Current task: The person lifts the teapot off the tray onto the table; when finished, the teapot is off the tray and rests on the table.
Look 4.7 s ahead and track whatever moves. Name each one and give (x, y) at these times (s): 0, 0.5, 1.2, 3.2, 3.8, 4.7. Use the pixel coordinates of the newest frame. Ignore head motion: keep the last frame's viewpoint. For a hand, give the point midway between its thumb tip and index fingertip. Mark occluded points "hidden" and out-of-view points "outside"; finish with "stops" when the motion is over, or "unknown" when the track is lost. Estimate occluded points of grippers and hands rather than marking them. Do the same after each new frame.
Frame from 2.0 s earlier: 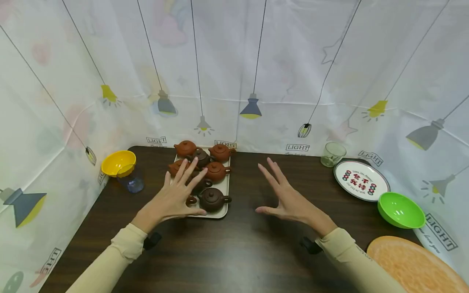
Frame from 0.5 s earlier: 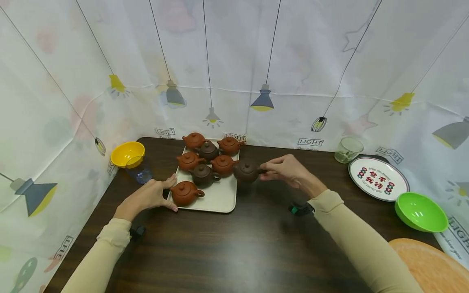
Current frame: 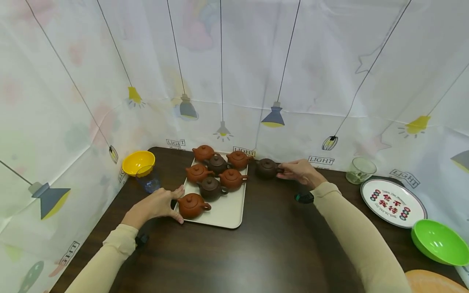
red clay teapot: (191, 205) (191, 205) (190, 204) (296, 169) stops
dark brown clay teapot: (210, 188) (210, 188) (210, 188) (210, 188) (211, 187) (247, 166)
right hand: (286, 166) (276, 162) (211, 202) (301, 165) (234, 187) (267, 173)

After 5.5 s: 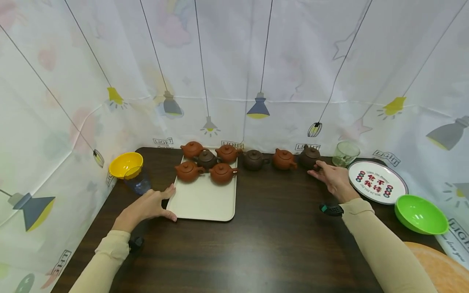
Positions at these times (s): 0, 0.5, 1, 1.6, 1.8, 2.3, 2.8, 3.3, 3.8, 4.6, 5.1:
red clay teapot: (222, 173) (222, 173) (221, 173) (237, 168) (250, 169) (251, 176) stops
red clay teapot: (188, 171) (188, 171) (188, 171) (188, 171) (188, 171) (188, 171) (188, 171) (188, 171) (189, 174) (270, 163) (285, 177)
right hand: (320, 163) (304, 154) (241, 169) (257, 167) (270, 167) (271, 176) (244, 167) (209, 166) (209, 173) (290, 163) (305, 176)

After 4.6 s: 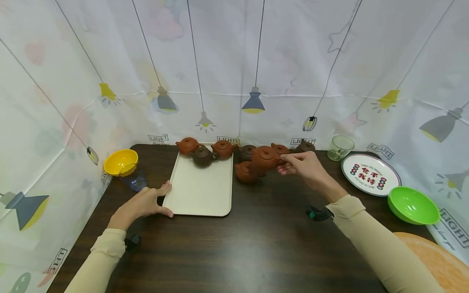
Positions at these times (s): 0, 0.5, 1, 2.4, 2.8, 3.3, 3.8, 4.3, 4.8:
red clay teapot: (265, 158) (280, 172) stops
dark brown clay teapot: (202, 155) (202, 155) (202, 155) (202, 157) (202, 161) (242, 153) (309, 163) (311, 173) (311, 174)
right hand: (285, 157) (301, 171) (297, 167) (218, 160) (217, 163) (262, 157) (326, 169) (327, 178) (322, 164)

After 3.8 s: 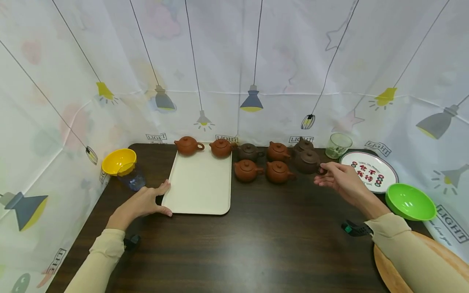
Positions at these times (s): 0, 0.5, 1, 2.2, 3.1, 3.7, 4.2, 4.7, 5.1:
dark brown clay teapot: (307, 161) (309, 171) stops
red clay teapot: (221, 147) (221, 147) (221, 147) (221, 148) (255, 142) (337, 161) (334, 174) stops
right hand: (324, 167) (325, 176) (320, 162) (239, 145) (279, 139) (355, 164) (355, 179) (337, 156) (246, 141)

